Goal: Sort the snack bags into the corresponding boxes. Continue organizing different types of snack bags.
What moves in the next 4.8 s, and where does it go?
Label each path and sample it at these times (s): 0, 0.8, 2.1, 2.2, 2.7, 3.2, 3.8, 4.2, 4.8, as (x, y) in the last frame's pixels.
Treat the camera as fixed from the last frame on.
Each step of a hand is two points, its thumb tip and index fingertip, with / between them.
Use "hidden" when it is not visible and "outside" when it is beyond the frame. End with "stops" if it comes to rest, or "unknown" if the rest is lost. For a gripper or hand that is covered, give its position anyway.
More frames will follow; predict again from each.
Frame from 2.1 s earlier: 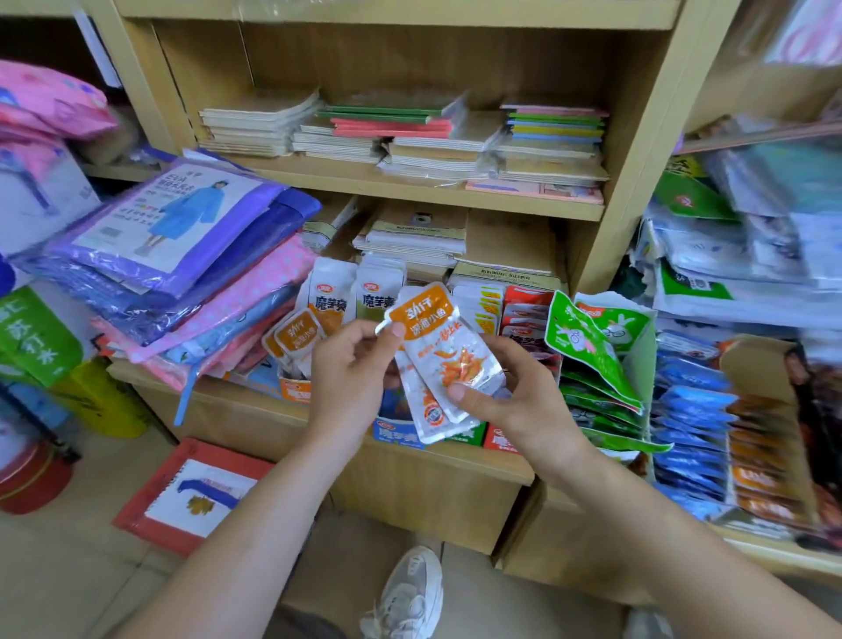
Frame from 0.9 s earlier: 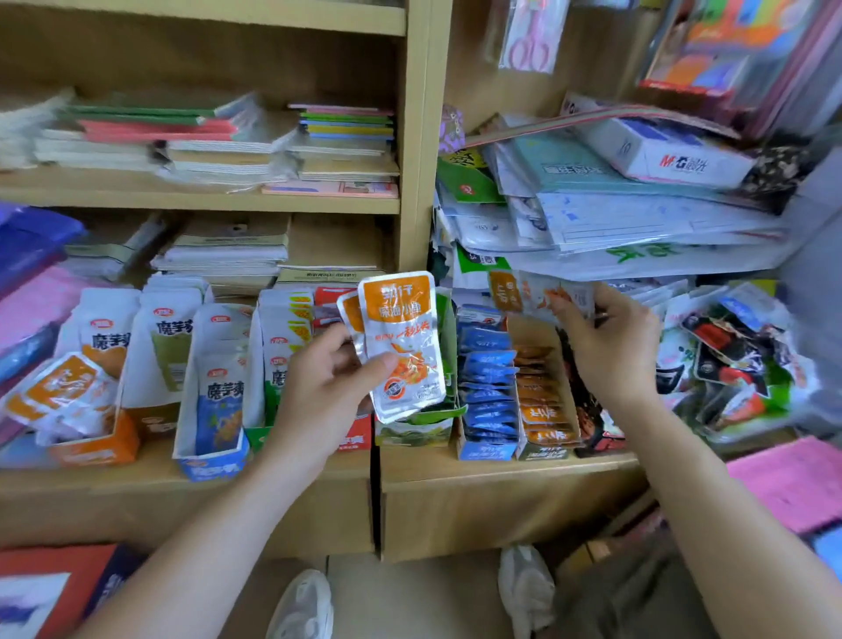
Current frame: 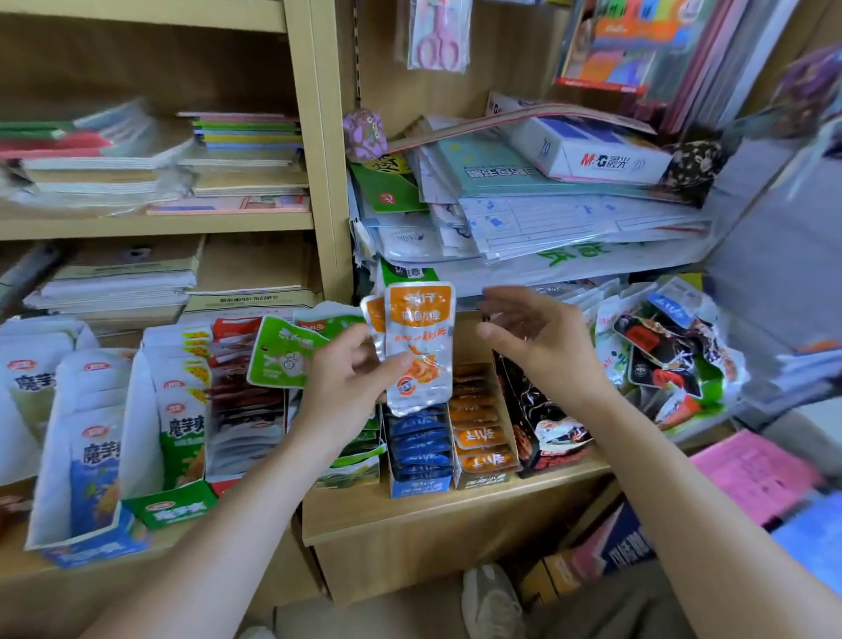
pair of orange and white snack packets: (416, 345) (492, 315) hidden hidden hidden hidden hidden hidden hidden
orange and white snack packet: outside outside outside outside outside outside (55, 449) (212, 414) (499, 304)
left hand: (406, 356)/(402, 344) (452, 425)/(437, 372) (96, 502)/(47, 448) (97, 517)/(63, 459) outside outside outside (122, 419)/(139, 425) (421, 445)/(410, 385)
right hand: (482, 328)/(486, 292) (512, 312)/(511, 300) (216, 506)/(204, 438) (229, 499)/(223, 449) (236, 471)/(231, 445) (233, 473)/(225, 446) (109, 493)/(128, 432) (222, 440)/(224, 413) (516, 318)/(510, 303)

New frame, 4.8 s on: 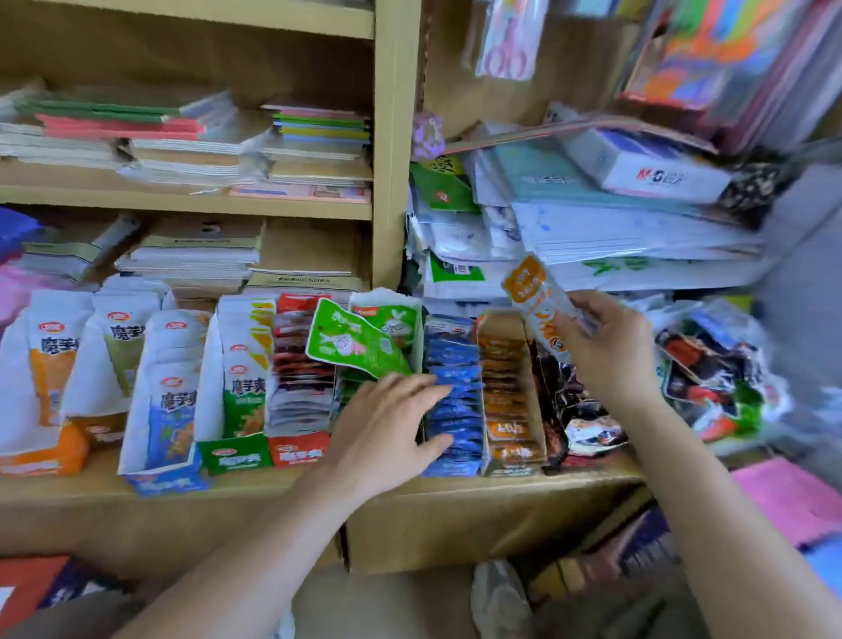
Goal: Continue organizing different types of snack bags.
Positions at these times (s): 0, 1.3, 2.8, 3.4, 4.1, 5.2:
orange and white snack packet: (543, 306) (506, 307) hidden hidden hidden hidden
black snack packet: (697, 362) (697, 362) (720, 370) (718, 356) (701, 328) (617, 367)
left hand: (459, 427)/(452, 372) (492, 290)/(493, 283) (597, 378)/(604, 365) (599, 385)/(596, 346) (594, 367)/(573, 318) (565, 344)/(557, 309)
right hand: (560, 319)/(555, 304) (562, 394)/(584, 318) (703, 390)/(734, 352) (725, 346)/(739, 358) (689, 351)/(728, 323) (603, 377)/(587, 346)

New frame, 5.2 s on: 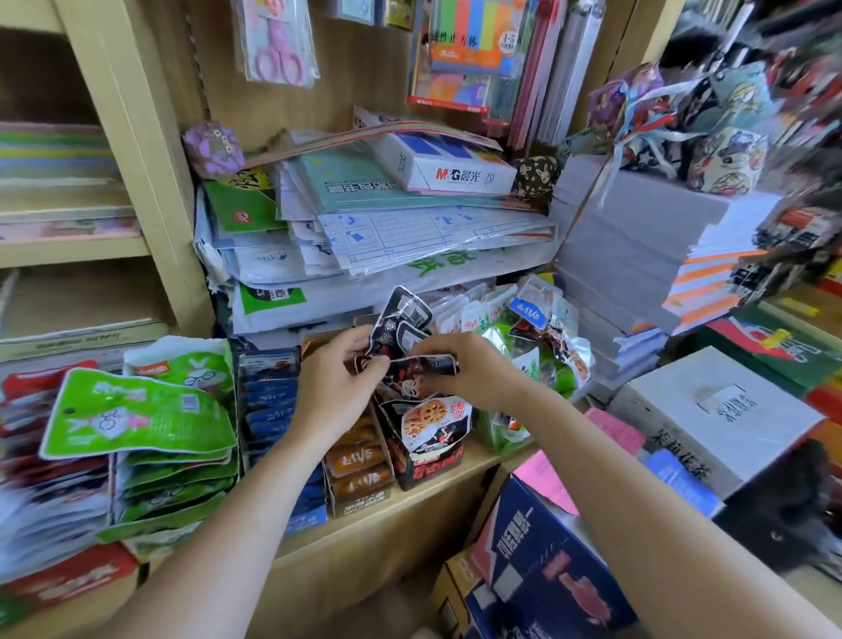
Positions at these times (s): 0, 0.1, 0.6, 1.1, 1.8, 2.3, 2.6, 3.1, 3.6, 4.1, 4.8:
black snack packet: (421, 375) (418, 379) (443, 399) (478, 377) (478, 377) (478, 377) hidden hidden hidden hidden hidden
red and white konjac snack packet: (531, 403) (531, 403) (531, 403) (531, 403) (531, 403) (541, 389) (542, 387) (477, 398) (360, 426) (192, 471) (31, 584)
red and white konjac snack packet: hidden hidden hidden hidden hidden hidden (510, 408) (424, 390) (181, 533) outside outside
left hand: (386, 356)/(375, 321) (400, 370)/(385, 319) (448, 414)/(410, 386) (432, 391)/(407, 344) (555, 416)/(516, 371) (538, 359)/(514, 380) (525, 354)/(518, 352) (458, 428)/(462, 406) (187, 530)/(188, 524) outside outside
right hand: (431, 380)/(413, 351) (429, 384)/(412, 351) (436, 411)/(441, 364) (588, 361)/(590, 347) (569, 380)/(570, 358) (532, 409)/(545, 377) (536, 412)/(537, 391) (484, 414)/(472, 398) (357, 436)/(367, 447) (175, 485)/(183, 471) outside/(52, 578)

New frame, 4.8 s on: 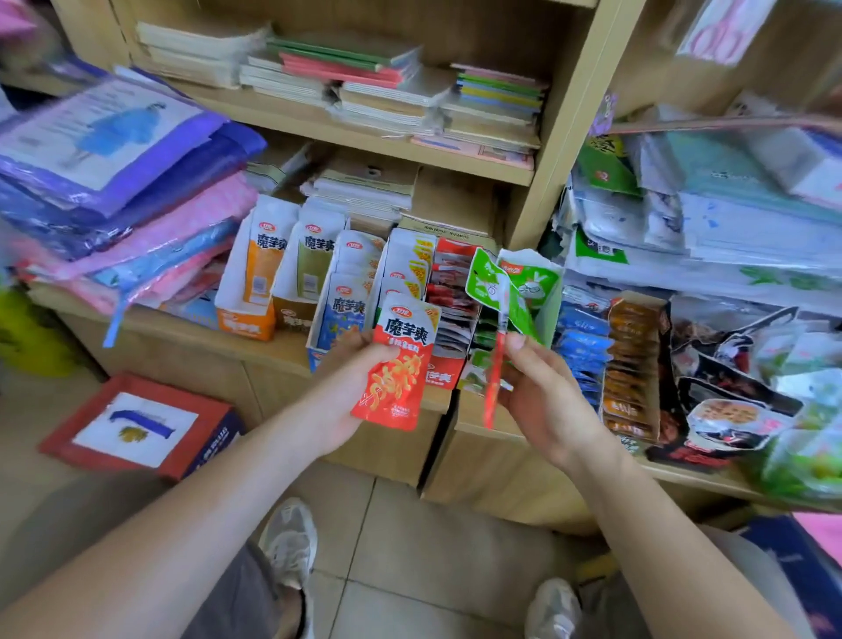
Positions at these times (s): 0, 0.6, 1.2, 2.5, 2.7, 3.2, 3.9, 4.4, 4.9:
red and white konjac snack packet: (497, 353) (458, 259) (442, 280) (442, 293) (442, 292) (441, 297) (458, 305) hidden hidden
red and white konjac snack packet: (397, 361) (364, 332) (354, 320) (341, 379) (346, 370) (356, 350) (408, 302) (451, 240) (472, 282)
left hand: (402, 349)/(398, 340) (361, 314)/(354, 311) (351, 298)/(344, 295) (337, 359)/(330, 354) (345, 349)/(336, 343) (354, 329)/(343, 324) (411, 301)/(404, 286) (449, 251)/(442, 231) (453, 285)/(455, 268)
right hand: (496, 339)/(494, 358) (467, 276)/(477, 271) (454, 298)/(465, 303) (448, 283)/(446, 273) (450, 279)/(450, 272) (445, 296)/(454, 285) (474, 313)/(486, 314) (488, 299)/(492, 278) (487, 287)/(500, 292)

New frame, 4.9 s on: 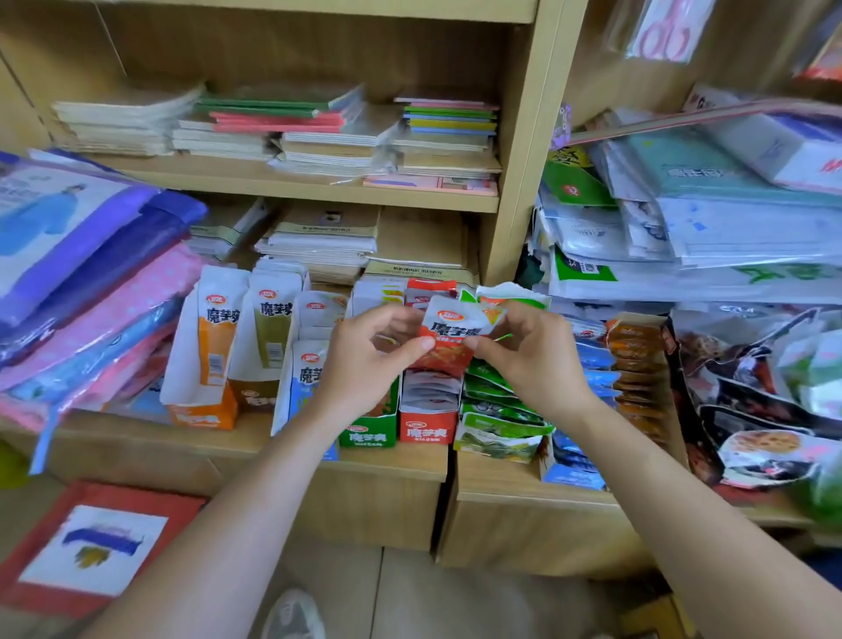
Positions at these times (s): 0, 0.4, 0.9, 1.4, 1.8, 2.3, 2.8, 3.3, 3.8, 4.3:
red and white konjac snack packet: (449, 336) (437, 367) (437, 376) (439, 376) (440, 365) hidden hidden hidden hidden hidden
left hand: (428, 342)/(427, 324) (421, 361)/(426, 356) (428, 377)/(430, 369) (437, 372)/(435, 359) (426, 370)/(434, 365) (489, 381)/(484, 363) (721, 454)/(726, 423) (806, 452)/(795, 399) (798, 441)/(789, 391) (792, 447)/(762, 346)
right hand: (467, 339)/(482, 341) (452, 379)/(450, 362) (454, 398)/(458, 351) (471, 396)/(462, 351) (483, 394)/(474, 346) (546, 400)/(539, 371) outside outside/(838, 443) outside outside

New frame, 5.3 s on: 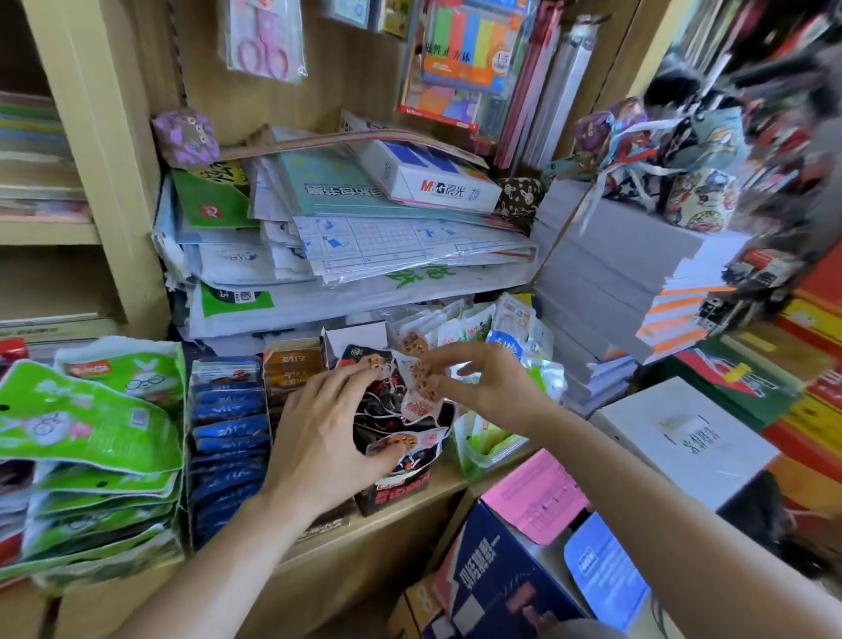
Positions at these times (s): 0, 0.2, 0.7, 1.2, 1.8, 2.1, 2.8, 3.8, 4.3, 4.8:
blue and white snack packet: (510, 332) (509, 333) (500, 333) (498, 350) (517, 299) (476, 325) (295, 393) (238, 404) (228, 399) (227, 408)
left hand: (408, 445)/(379, 368) (407, 445)/(380, 372) (406, 447)/(381, 357) (406, 447)/(386, 362) (408, 453)/(384, 359) (391, 439)/(366, 356) (215, 519)/(216, 439) (202, 512)/(213, 440) (214, 510)/(204, 402) (236, 504)/(214, 438)
right hand: (430, 380)/(422, 361) (516, 345)/(521, 336) (478, 338)/(520, 339) (502, 386)/(490, 338) (530, 313)/(530, 320) (495, 344)/(494, 345) (322, 394)/(315, 375) (260, 403)/(243, 387) (258, 391)/(246, 384) (265, 427)/(246, 414)

